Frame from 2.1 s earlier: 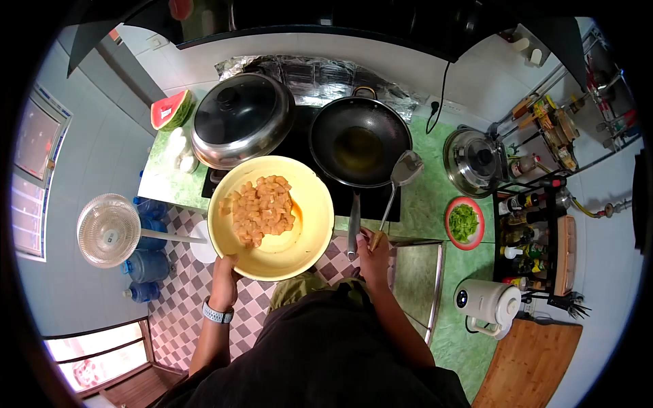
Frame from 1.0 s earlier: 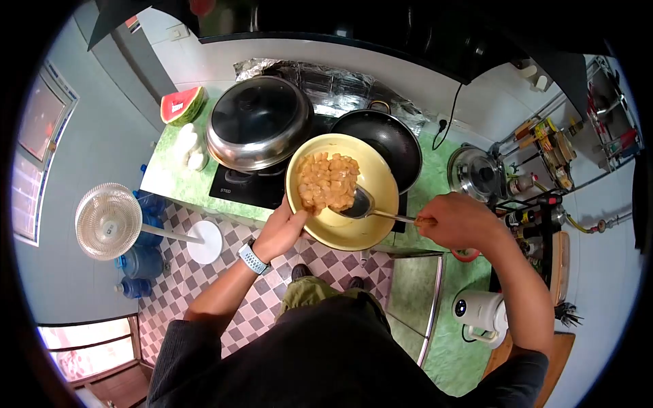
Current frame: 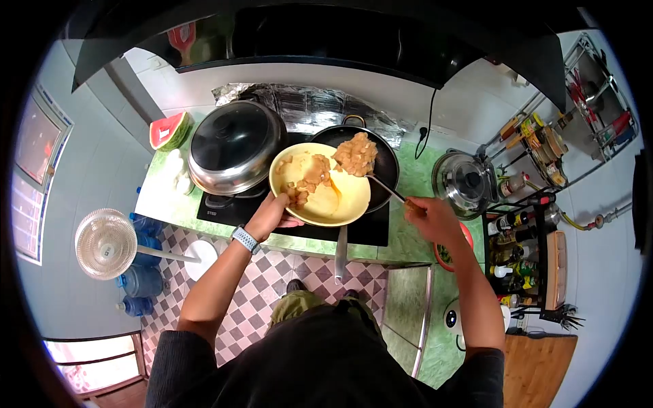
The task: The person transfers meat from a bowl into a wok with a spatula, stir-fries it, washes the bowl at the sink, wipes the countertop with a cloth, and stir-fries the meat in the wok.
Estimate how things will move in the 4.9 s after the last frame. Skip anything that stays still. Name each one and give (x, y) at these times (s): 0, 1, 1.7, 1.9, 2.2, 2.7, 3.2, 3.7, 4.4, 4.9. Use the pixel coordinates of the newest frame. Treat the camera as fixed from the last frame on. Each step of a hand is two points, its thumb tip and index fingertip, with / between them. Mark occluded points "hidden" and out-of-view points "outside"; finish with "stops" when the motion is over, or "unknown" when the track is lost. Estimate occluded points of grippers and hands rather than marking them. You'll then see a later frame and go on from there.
yellow plastic bowl: (320, 185) (303, 193) (319, 189) (317, 192) (309, 178) (322, 183) (329, 174) (309, 175) (328, 180) (323, 177)
metal spatula with wooden handle: (382, 184) (382, 153) (361, 186) (345, 176) (364, 191) (343, 185) (354, 180) (393, 168) (344, 140) (353, 159)
marinated meat pieces: (355, 155) (354, 172) (311, 177) (298, 178) (288, 171) (298, 166) (314, 154) (362, 166) hidden hidden
left hand: (285, 197)/(289, 191) (265, 207)/(271, 199) (286, 198)/(285, 185) (281, 199)/(283, 183) (266, 188)/(274, 178) (285, 202)/(278, 177) (296, 173)/(298, 173) (273, 176)/(276, 176) (287, 176)/(295, 184) (282, 175)/(288, 178)
right hand: (408, 215)/(410, 200) (408, 171)/(407, 168) (395, 201)/(395, 199) (391, 190)/(382, 188) (413, 212)/(406, 205) (376, 216)/(372, 201) (381, 212)/(378, 196) (414, 191)/(412, 184) (406, 176)/(384, 155) (421, 186)/(403, 169)

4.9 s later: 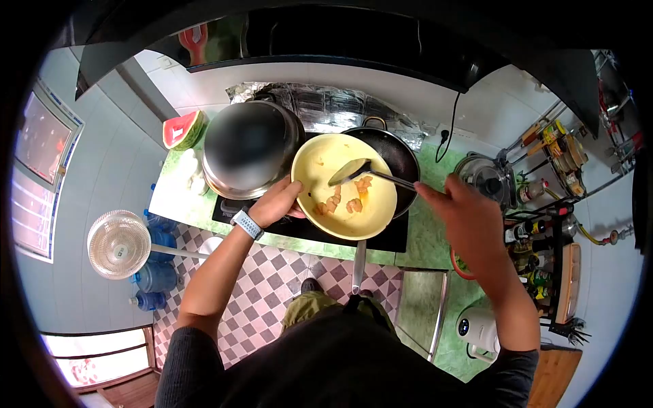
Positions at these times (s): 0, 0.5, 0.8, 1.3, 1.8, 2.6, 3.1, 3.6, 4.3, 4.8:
yellow plastic bowl: (344, 187) (347, 166) (347, 165) (364, 174) (345, 159) (326, 161) (289, 202) (222, 219) (321, 250) (476, 397)
metal spatula with wooden handle: (377, 174) (369, 190) (380, 157) (377, 161) (397, 142) (403, 142) hidden hidden (423, 169) (516, 287)
left hand: (301, 185)/(308, 187) (317, 186)/(314, 172) (321, 179)/(311, 165) (315, 175)/(305, 161) (309, 161)/(297, 146) (282, 166)/(267, 151) (249, 230)/(254, 218) (223, 254)/(229, 240) (248, 255)/(256, 239) (407, 368)/(412, 362)
right hand: (448, 206)/(430, 188) (420, 225)/(406, 204) (431, 188)/(420, 170) (416, 153)/(402, 150) (433, 139)/(426, 134) (446, 145)/(435, 138) (426, 189)/(424, 180) (393, 179)/(393, 171) (431, 213)/(427, 214) (509, 311)/(502, 319)

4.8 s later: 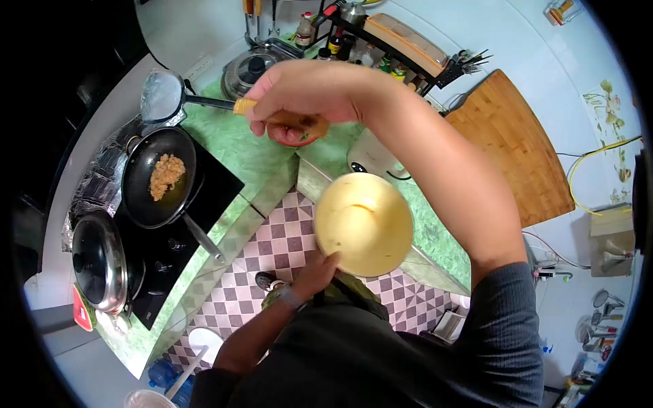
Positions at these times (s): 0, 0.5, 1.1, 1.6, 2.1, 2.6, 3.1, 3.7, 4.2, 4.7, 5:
yellow plastic bowl: (363, 224) (422, 214) (269, 289) stops
metal spatula with wooden handle: (212, 103) (251, 128) (173, 139) (174, 147) (161, 161) (148, 167) (144, 185) (142, 183) (150, 173) (147, 157) (157, 169)
marinated meat pieces: (166, 175) (166, 175) (166, 175) (162, 178) (157, 186) (156, 188) (158, 192) (160, 193) stops
left hand: (338, 255)/(339, 245) (421, 218)/(400, 206) (198, 256)/(211, 247) (196, 230)/(207, 229) (191, 233)/(201, 235) (186, 236)/(197, 239) (187, 237)/(197, 240) stops
right hand: (251, 121)/(262, 134) (303, 149)/(289, 153) (198, 133)/(202, 129) (181, 134)/(186, 135) (169, 147)/(173, 141) (163, 142)/(163, 139) (155, 173)/(159, 172) (155, 175)/(155, 174) (158, 165)/(163, 164) (163, 148)/(166, 147) (173, 162)/(175, 161)

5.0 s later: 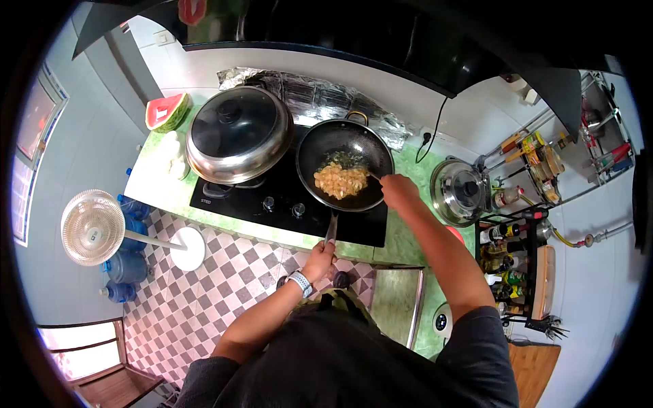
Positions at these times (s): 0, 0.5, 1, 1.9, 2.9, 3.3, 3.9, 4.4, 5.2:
metal spatula with wooden handle: (372, 175) (359, 194) (345, 190) (395, 169) (376, 194) (363, 183) (364, 158) (361, 170) (350, 153)
marinated meat pieces: (341, 181) (338, 180) (340, 177) (345, 167) (334, 171) (328, 168) (339, 172) stops
right hand: (388, 191)/(387, 190) (375, 212)/(377, 206) (362, 206)/(362, 203) (416, 175)/(424, 179) (399, 217)/(400, 215) (378, 200)/(380, 203) (386, 174)/(385, 174) (383, 171)/(378, 164) (363, 158)/(363, 158)

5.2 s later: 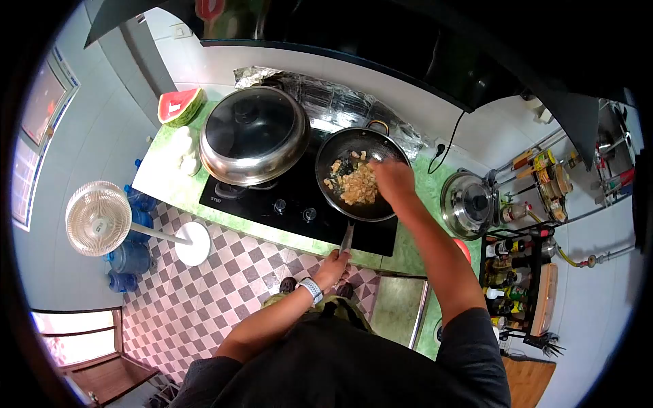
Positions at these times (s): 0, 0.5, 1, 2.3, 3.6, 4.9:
metal spatula with wooden handle: (367, 162) (379, 156) (392, 206) (397, 172) (379, 180) (384, 183)
right hand: (380, 169)/(380, 169) (388, 163)/(391, 162) (414, 224)/(414, 221) (414, 172)/(417, 179) (401, 192)/(394, 182) (411, 202)/(405, 189)

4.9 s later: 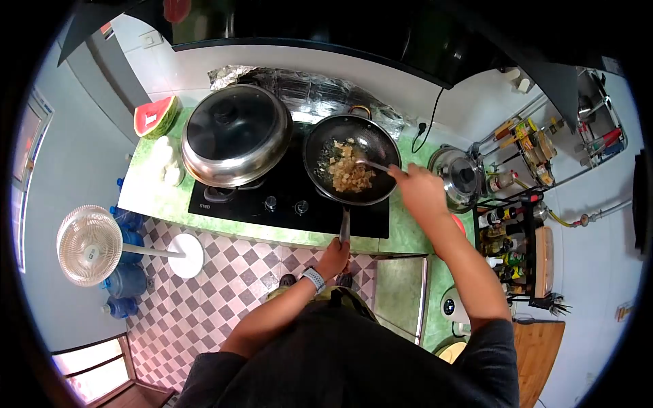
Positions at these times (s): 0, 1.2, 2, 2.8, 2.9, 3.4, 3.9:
metal spatula with wooden handle: (374, 165) (395, 183) (383, 155) (364, 147) (363, 157) (362, 142) (373, 145)
right hand: (404, 180)/(396, 168) (421, 194)/(412, 186) (394, 154)/(396, 160) (372, 153)/(376, 155) (374, 165)/(376, 164) (377, 148)/(377, 146) (388, 148)/(390, 150)

